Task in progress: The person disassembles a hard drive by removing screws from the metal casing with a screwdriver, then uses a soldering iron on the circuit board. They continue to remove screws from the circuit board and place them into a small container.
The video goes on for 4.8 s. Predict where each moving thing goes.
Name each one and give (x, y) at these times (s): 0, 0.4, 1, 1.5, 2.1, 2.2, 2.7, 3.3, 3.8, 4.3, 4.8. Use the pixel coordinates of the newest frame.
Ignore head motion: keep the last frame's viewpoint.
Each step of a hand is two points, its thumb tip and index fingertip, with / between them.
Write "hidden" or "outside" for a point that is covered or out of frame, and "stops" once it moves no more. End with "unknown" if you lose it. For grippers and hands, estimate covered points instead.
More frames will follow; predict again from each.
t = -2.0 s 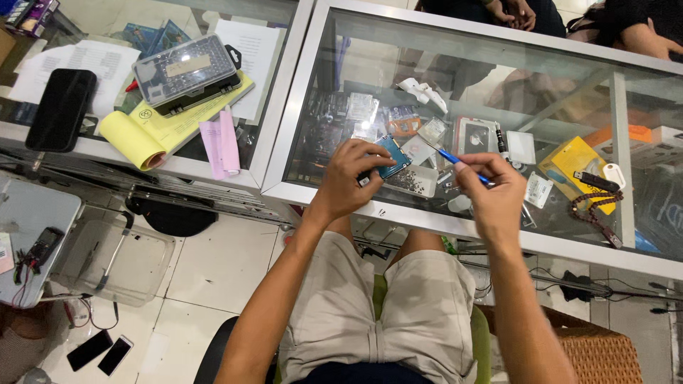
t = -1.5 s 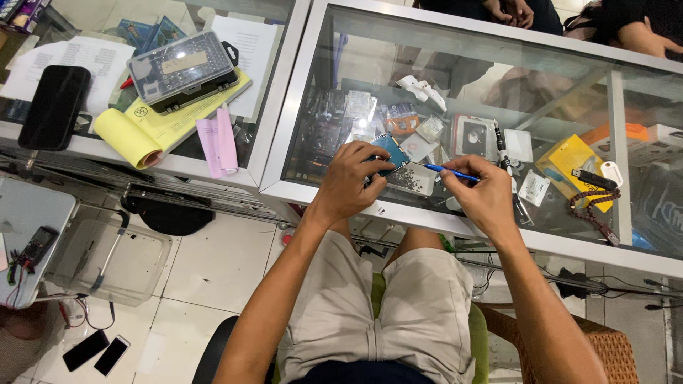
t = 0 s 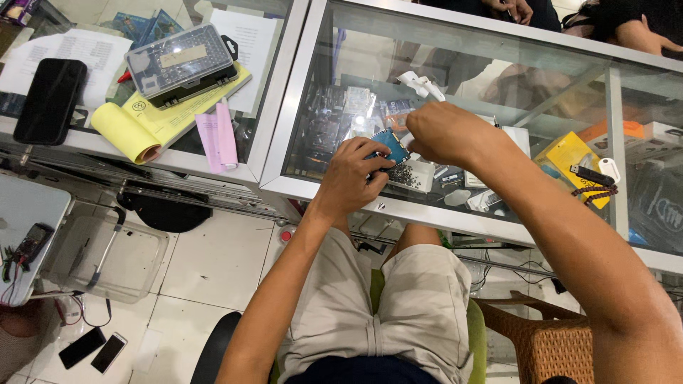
blue precision screwdriver: hidden hidden hidden hidden (454, 155) (453, 156) (407, 149) (409, 150) (480, 156) (520, 180) (526, 185)
left hand: (380, 176)/(393, 173) (380, 176)/(392, 174) (381, 174)/(392, 174) (380, 174)/(392, 174) (360, 150)/(374, 144) (365, 151)/(374, 143) (387, 170)/(386, 159) (378, 159)/(378, 152) (386, 161)/(384, 157) (390, 128)/(386, 129) (400, 126)/(400, 123)
right hand: (414, 148)/(425, 144) (409, 147)/(424, 146) (415, 149)/(423, 144) (421, 148)/(433, 149) (448, 178)/(450, 172) (449, 175)/(452, 174) (392, 158)/(385, 160) (396, 161)/(381, 157) (460, 162)/(457, 151) (515, 175)/(509, 175) (523, 180)/(516, 177)

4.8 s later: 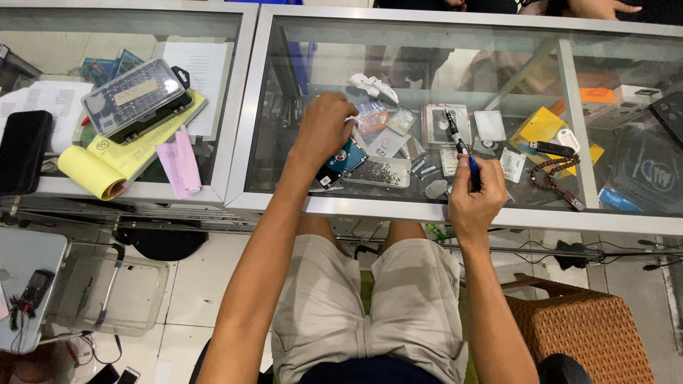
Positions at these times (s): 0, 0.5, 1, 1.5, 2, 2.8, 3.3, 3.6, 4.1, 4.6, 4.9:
teal laptop hard drive: (341, 162) (341, 162) (341, 162) (341, 162) (341, 162) (341, 162) (337, 159) (336, 160) (335, 159) (322, 160) (322, 160)
blue precision screwdriver: (473, 167) (473, 167) (355, 174) (330, 167) (329, 163) (358, 150) (387, 160) (373, 169) (367, 169) hidden hidden
left hand: (353, 127)/(353, 124) (365, 123)/(362, 122) (302, 147)/(307, 146) (304, 153)/(309, 145) (309, 152)/(312, 145) (314, 151)/(322, 143) (327, 161)/(318, 143) (330, 163)/(320, 146) stops
right hand: (469, 163)/(462, 161) (467, 162)/(469, 155) (350, 181)/(346, 167) (330, 170)/(326, 163) (330, 168)/(325, 159) (363, 159)/(363, 151) (379, 167)/(373, 158) (366, 176)/(363, 170) (360, 177)/(359, 173) (343, 180)/(339, 166) (336, 163)/(348, 161)

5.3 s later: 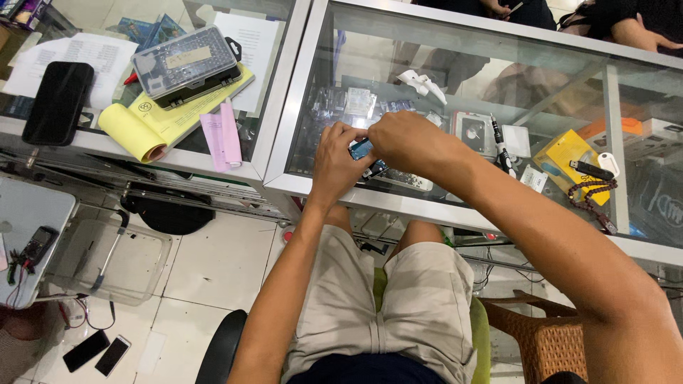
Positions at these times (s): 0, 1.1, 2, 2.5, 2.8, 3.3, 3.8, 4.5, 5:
teal laptop hard drive: (364, 151) (365, 153) (382, 155) stops
blue precision screwdriver: hidden hidden (512, 153) (517, 153) (515, 156) (412, 160) (402, 163) (402, 163) (432, 155)
left hand: (380, 159)/(371, 142) (379, 161)/(370, 144) (386, 115)/(387, 107) (421, 106)/(420, 104) (422, 107)/(417, 105) (355, 145)/(359, 139) (359, 147)/(364, 142) (371, 147)/(372, 141) (374, 143)/(374, 135)
right hand: (385, 157)/(390, 153) (385, 159)/(387, 154) (516, 159)/(514, 158) (521, 158)/(519, 158) (521, 162)/(519, 161) (407, 166)/(412, 154) (401, 168)/(400, 159) (400, 170)/(404, 161) (431, 161)/(433, 156)

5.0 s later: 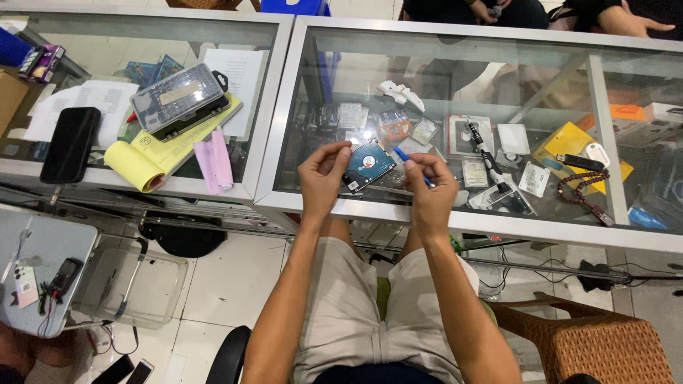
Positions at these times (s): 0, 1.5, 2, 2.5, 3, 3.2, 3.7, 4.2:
teal laptop hard drive: (366, 165) (367, 154) (366, 153) stops
left hand: (350, 155)/(350, 147) (367, 156)/(369, 141) (373, 160)/(373, 143) (369, 156)/(372, 140) stops
right hand: (407, 167)/(410, 162) (413, 165)/(418, 163) (407, 167)/(419, 161) (405, 164)/(412, 167) (418, 163)/(406, 173) (400, 168)/(415, 163) (420, 162)/(404, 175) (407, 165)/(417, 164)

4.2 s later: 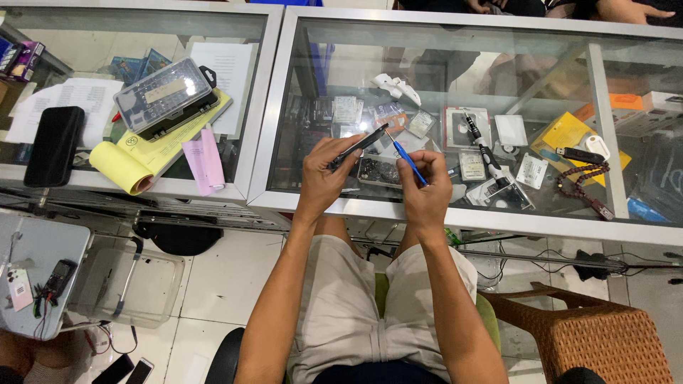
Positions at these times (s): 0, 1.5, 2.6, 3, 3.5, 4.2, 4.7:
teal laptop hard drive: (359, 147) (336, 136) (347, 143) (301, 134) (300, 136) (315, 136) (313, 136)
blue precision screwdriver: (407, 158) (458, 171) (448, 170) (416, 122) (370, 117) (437, 172) (449, 149)
left hand: (362, 155)/(367, 141) (324, 139)/(315, 122) (339, 145)/(343, 135) (292, 141)/(290, 130) (291, 140)/(290, 130) (305, 141)/(305, 131) (304, 142)/(305, 131)
right hand: (404, 163)/(414, 161) (451, 183)/(448, 174) (424, 188)/(421, 181) (406, 129)/(406, 129) (368, 129)/(365, 126) (434, 185)/(435, 178) (432, 159)/(430, 155)

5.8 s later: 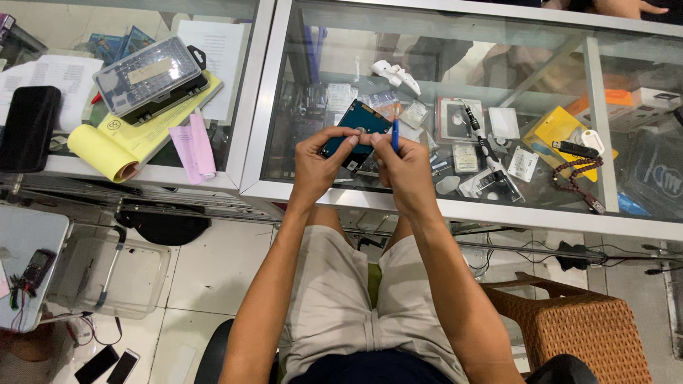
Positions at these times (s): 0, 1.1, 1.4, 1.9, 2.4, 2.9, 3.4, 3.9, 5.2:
teal laptop hard drive: (356, 134) (307, 124) (317, 123) (328, 126) (348, 127) (355, 136) (356, 136) (351, 135) (318, 119)
blue precision screwdriver: (396, 134) (370, 104) (404, 99) (440, 164) (418, 144) (392, 135) (403, 135) (384, 134) (396, 96)
left hand: (360, 142)/(361, 137) (301, 121)/(302, 116) (313, 122)/(314, 118) (325, 126)/(328, 121) (355, 142)/(356, 129) (361, 145)/(361, 139) (357, 142)/(359, 137) (359, 142)/(360, 136) (306, 123)/(314, 115)
right hand: (374, 139)/(365, 145) (369, 120)/(370, 118) (393, 112)/(390, 109) (437, 177)/(435, 169) (397, 153)/(397, 150) (369, 142)/(368, 151) (376, 144)/(363, 142) (365, 139)/(364, 145) (393, 107)/(395, 103)

